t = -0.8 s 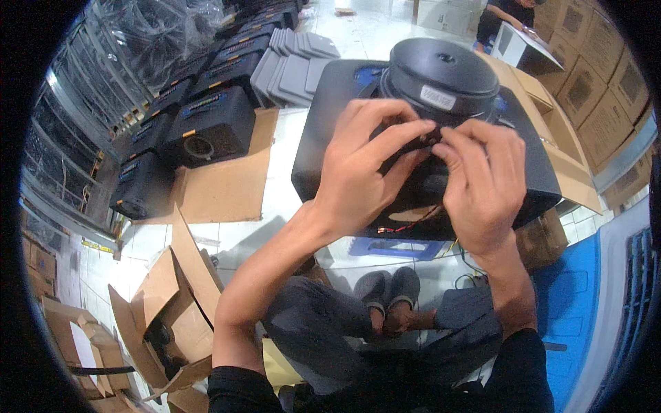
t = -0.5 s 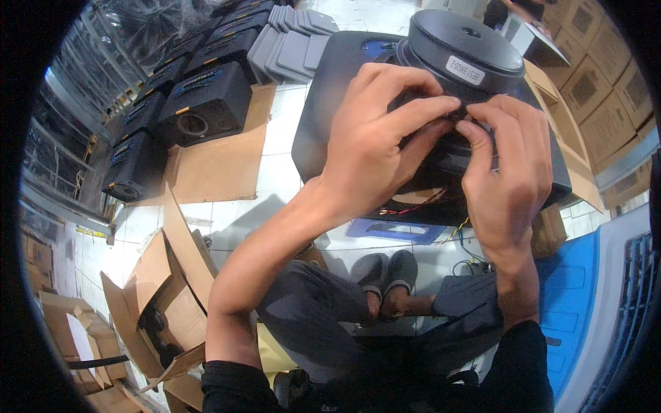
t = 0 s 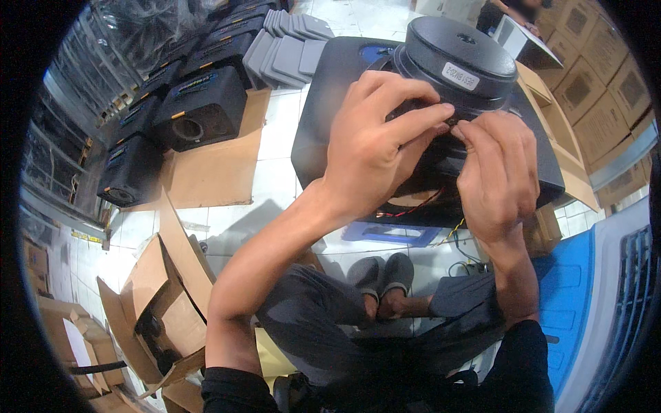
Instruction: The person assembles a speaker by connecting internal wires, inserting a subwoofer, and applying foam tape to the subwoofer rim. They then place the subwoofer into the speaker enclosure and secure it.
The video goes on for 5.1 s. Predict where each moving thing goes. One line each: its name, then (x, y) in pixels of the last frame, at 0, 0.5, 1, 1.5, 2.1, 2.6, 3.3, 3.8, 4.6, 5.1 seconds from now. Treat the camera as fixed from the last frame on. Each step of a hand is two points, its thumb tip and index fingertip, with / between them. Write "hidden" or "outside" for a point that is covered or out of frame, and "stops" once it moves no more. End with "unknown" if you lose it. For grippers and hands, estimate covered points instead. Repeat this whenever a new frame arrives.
black speaker enclosure: (429, 170) (429, 170) (429, 170) (419, 161) (421, 164) (451, 168) stops
black subwoofer driver: (456, 77) (456, 77) (456, 77) (427, 97) (433, 102) (468, 97) stops
red and black twisted wire: (413, 210) (413, 210) (413, 210) (413, 210) (413, 210) (433, 229) (469, 220) (455, 181) (448, 184) (441, 131)
left hand: (432, 130)/(448, 110) (419, 128)/(427, 86) (384, 87)/(360, 44) (312, 76)/(318, 83) (314, 87)/(309, 86) (404, 239)/(429, 220) (438, 229)/(460, 214) (449, 197)/(451, 184) (452, 190)/(445, 179) (440, 145)/(435, 130)
right hand: (465, 143)/(469, 126) (477, 144)/(499, 120) (487, 184)/(511, 147) (528, 167)/(545, 146) (461, 215)/(461, 219) (414, 252)/(406, 258) (492, 222)/(488, 223) (464, 188)/(460, 177) (487, 188)/(490, 173) (479, 127)/(483, 113)

